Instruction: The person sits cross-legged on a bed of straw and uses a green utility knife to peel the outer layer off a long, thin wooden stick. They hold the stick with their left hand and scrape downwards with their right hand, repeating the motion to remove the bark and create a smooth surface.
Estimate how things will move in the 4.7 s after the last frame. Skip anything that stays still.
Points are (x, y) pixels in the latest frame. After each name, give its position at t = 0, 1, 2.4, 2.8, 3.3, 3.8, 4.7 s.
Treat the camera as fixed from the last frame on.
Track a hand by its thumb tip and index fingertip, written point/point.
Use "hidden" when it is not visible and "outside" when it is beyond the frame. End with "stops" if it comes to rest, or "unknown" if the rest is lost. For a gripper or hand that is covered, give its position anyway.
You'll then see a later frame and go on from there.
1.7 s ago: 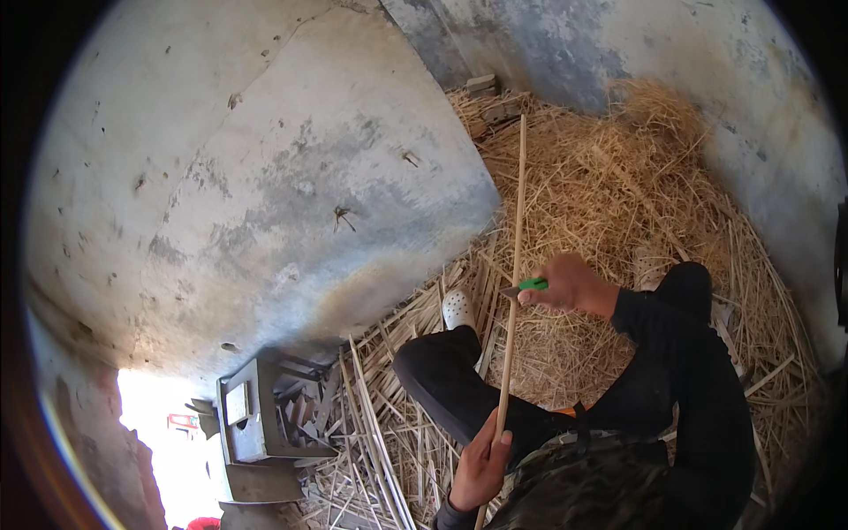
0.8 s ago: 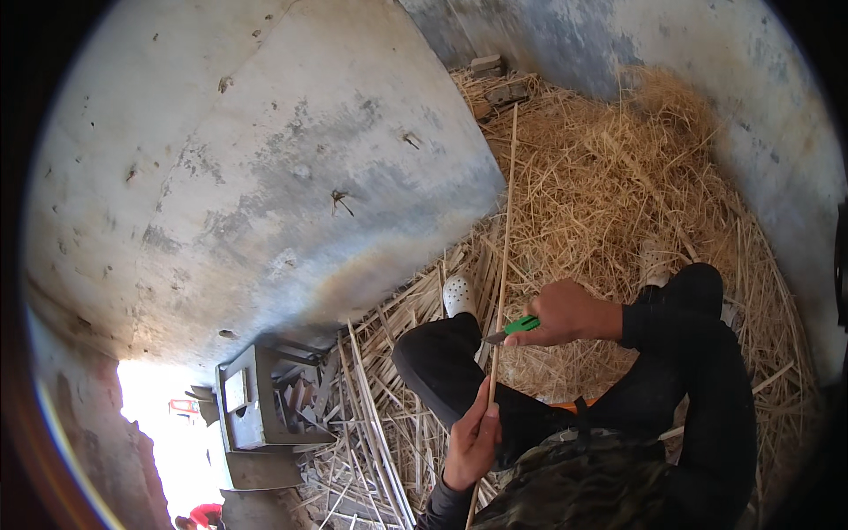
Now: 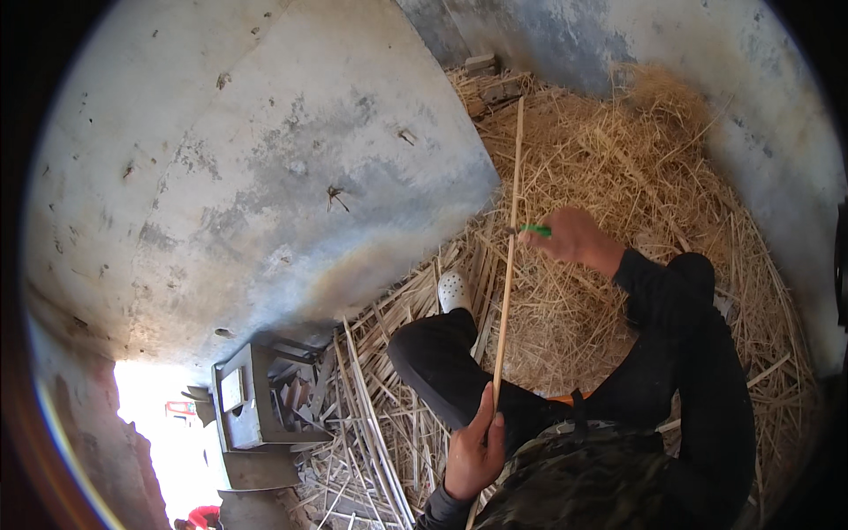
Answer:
long thin wooden stick: (506, 307) (493, 293) (551, 301) (518, 304) (535, 267) (512, 281) (588, 277)
green utility knife: (534, 229) (570, 210) (585, 143) (677, 161) (558, 271) (535, 221) (643, 144)
left hand: (499, 419)/(489, 387) (479, 395)/(501, 377) (510, 428)/(526, 445) (488, 438)/(507, 448) (515, 372)/(532, 388) (500, 382)/(515, 396) (521, 443)/(531, 450)
right hand: (523, 249)/(564, 252) (556, 216)/(594, 224) (566, 155)/(596, 170) (663, 155)/(672, 180) (553, 273)/(577, 262) (524, 245)/(557, 242) (625, 142)/(634, 153)

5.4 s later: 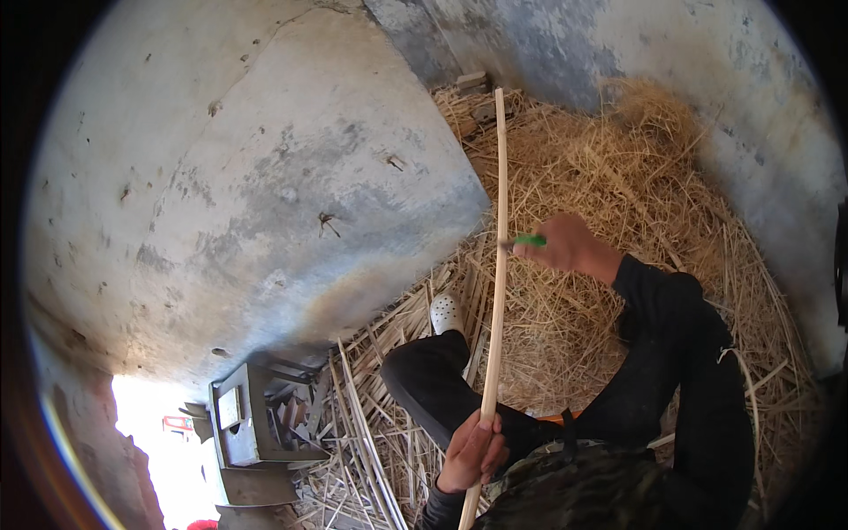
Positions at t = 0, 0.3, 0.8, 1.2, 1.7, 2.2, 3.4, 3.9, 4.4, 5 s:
long thin wooden stick: (498, 307) (494, 308) (494, 307) (496, 308) (534, 314) (491, 312) (495, 313) (524, 322) (484, 317) (479, 325)
green utility knife: (526, 240) (517, 264) (515, 282) (517, 265) (569, 163) (617, 170) (519, 238) (560, 174) (514, 254) (502, 266)
left hand: (480, 417)/(496, 428) (477, 415)/(494, 426) (478, 422)/(496, 433) (480, 426)/(497, 438) (497, 450)/(511, 463) (474, 442)/(489, 447) (482, 422)/(495, 432) (497, 450)/(507, 461) (481, 425)/(488, 435) (481, 430)/(485, 432)
right hand: (511, 269)/(539, 267) (505, 287)/(541, 273) (510, 288)/(542, 279) (513, 267)/(547, 263) (556, 173)/(588, 181) (603, 168)/(630, 190) (507, 253)/(542, 247) (553, 177)/(588, 187) (508, 280)/(537, 273) (491, 285)/(536, 276)

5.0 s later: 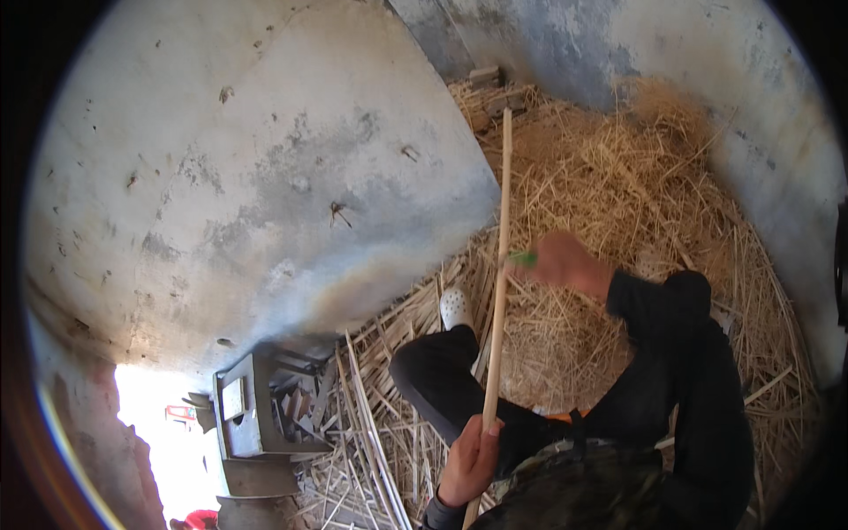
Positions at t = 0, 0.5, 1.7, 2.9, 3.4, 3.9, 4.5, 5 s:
long thin wooden stick: (498, 318) (499, 321) (496, 325) (510, 337) (502, 312) (492, 317) (503, 317) (534, 329)
green utility knife: (522, 258) (517, 301) (521, 310) hidden (539, 259) (519, 294) (534, 269) (572, 186)
left hand: (496, 425)/(499, 427) (497, 426)/(486, 402) (491, 440)/(481, 403) (482, 484)/(474, 454) (499, 426)/(489, 392) (498, 430)/(478, 396) (505, 437)/(487, 401) (513, 462)/(501, 426)
right hand: (511, 278)/(555, 271) (511, 305)/(552, 291) (515, 311)/(548, 301) (645, 156)/(664, 182) (526, 279)/(559, 278) (512, 293)/(551, 283) (524, 265)/(558, 267) (555, 194)/(591, 207)

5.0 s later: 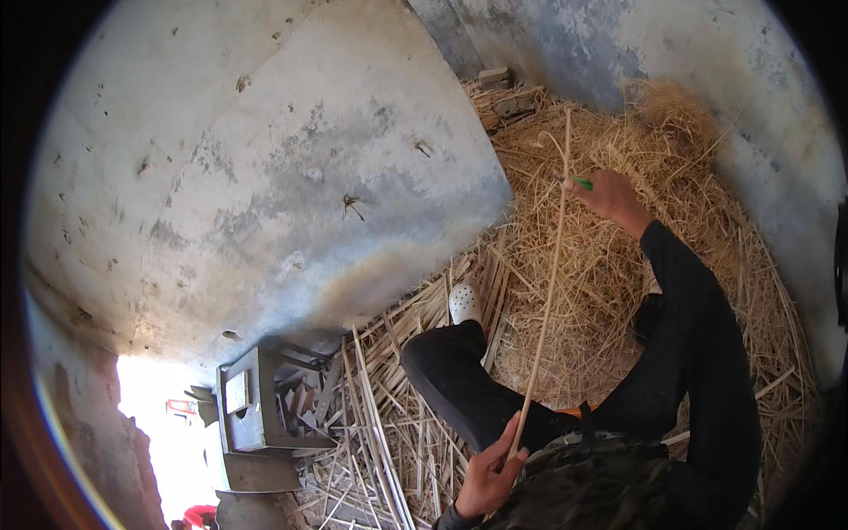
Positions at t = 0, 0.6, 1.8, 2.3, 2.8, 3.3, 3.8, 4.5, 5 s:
long thin wooden stick: (546, 319) (531, 324) (514, 306) (529, 312) (541, 319) (523, 315) (543, 296) (530, 311) (522, 319)
green utility knife: (582, 183) hidden (534, 269) (555, 220) (574, 178) (645, 157) (563, 215) (555, 220) (541, 286)
left hand: (526, 452)/(513, 416) (508, 480)/(500, 448) (517, 435)/(501, 394) (519, 433)/(506, 395) (519, 466)/(513, 426) (510, 453)/(506, 417) (525, 421)/(527, 379) (522, 430)/(511, 388) (520, 432)/(508, 391)
right hand: (565, 190)/(599, 204) (647, 165)/(662, 178) (532, 276)/(568, 270) (539, 240)/(575, 249) (565, 187)/(596, 196) (631, 150)/(652, 176) (550, 248)/(583, 246) (535, 251)/(572, 258) (535, 295)/(570, 291)

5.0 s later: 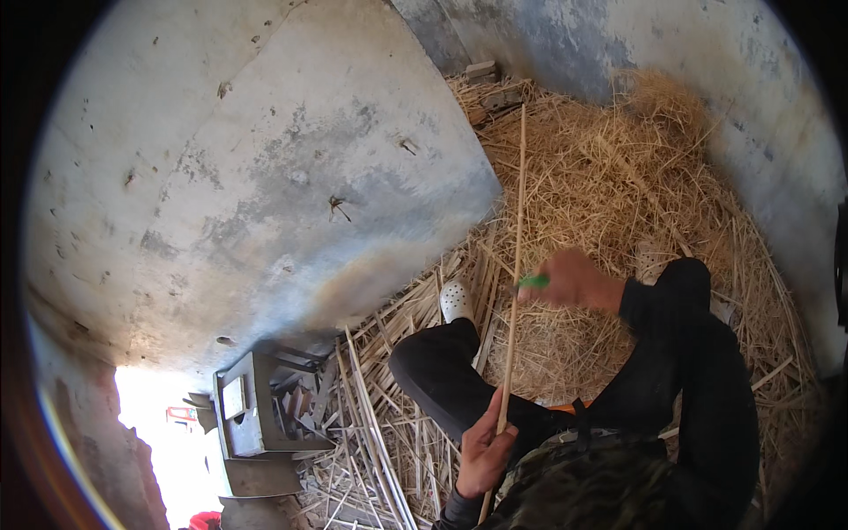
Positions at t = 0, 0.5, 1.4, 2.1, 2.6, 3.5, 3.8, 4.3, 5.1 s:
long thin wooden stick: (513, 317) (507, 307) (513, 298) (504, 296) (511, 293) (531, 296) (534, 294) (546, 295) (504, 304)
green utility knife: (531, 282) (527, 255) (544, 228) (530, 240) (529, 276) (566, 165) (595, 147) (563, 179) (524, 275)
left hand: (513, 432)/(500, 391) (505, 432)/(493, 393) (502, 449)/(507, 403) (499, 447)/(498, 401) (496, 458)/(495, 411) (501, 481)/(503, 437) (502, 483)/(507, 447) (526, 383)/(544, 375) (496, 376)/(514, 376)
right hand: (525, 292)/(562, 286) (516, 264)/(555, 265) (540, 243)/(570, 244) (522, 263)/(562, 262) (521, 273)/(560, 270) (562, 152)/(593, 170) (588, 138)/(605, 166) (547, 176)/(557, 207) (514, 305)/(557, 292)

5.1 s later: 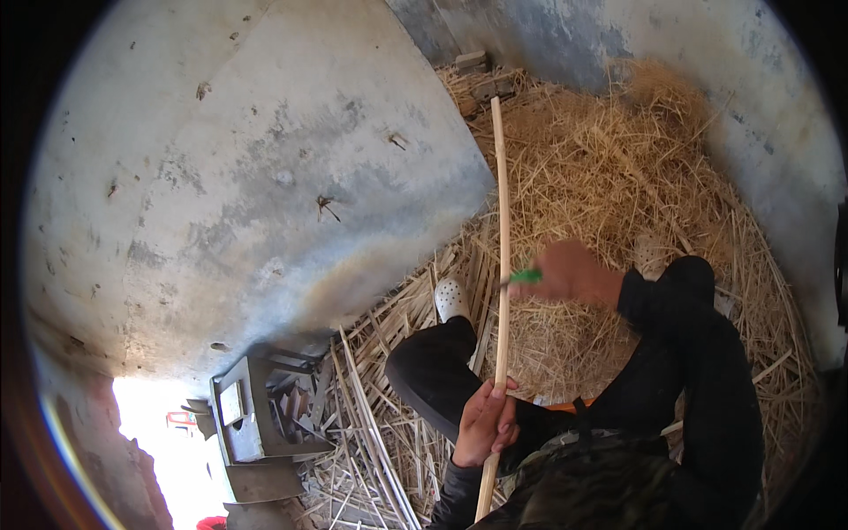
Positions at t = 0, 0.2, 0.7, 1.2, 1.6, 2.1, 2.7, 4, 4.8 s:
long thin wooden stick: (504, 310) (499, 309) (508, 316) (507, 315) (527, 321) (509, 324) (498, 328) (502, 339) (521, 340)
green utility knife: (523, 277) (519, 304) (530, 256) (529, 257) (553, 188) (524, 300) (515, 317) (517, 314) (547, 215)
left hand: (496, 386)/(515, 384) (494, 384)/(512, 383) (501, 394)/(518, 393) (504, 402)/(519, 404) (518, 420)/(530, 422) (505, 405)/(519, 402) (504, 412)/(510, 402) (505, 414)/(493, 390) (512, 430)/(505, 406)
right hand: (513, 310)/(557, 293) (513, 334)/(547, 300) (519, 283)/(559, 268) (525, 272)/(564, 268) (549, 196)/(589, 197) (515, 307)/(556, 292) (511, 328)/(553, 306) (511, 301)/(556, 291) (531, 234)/(572, 234)

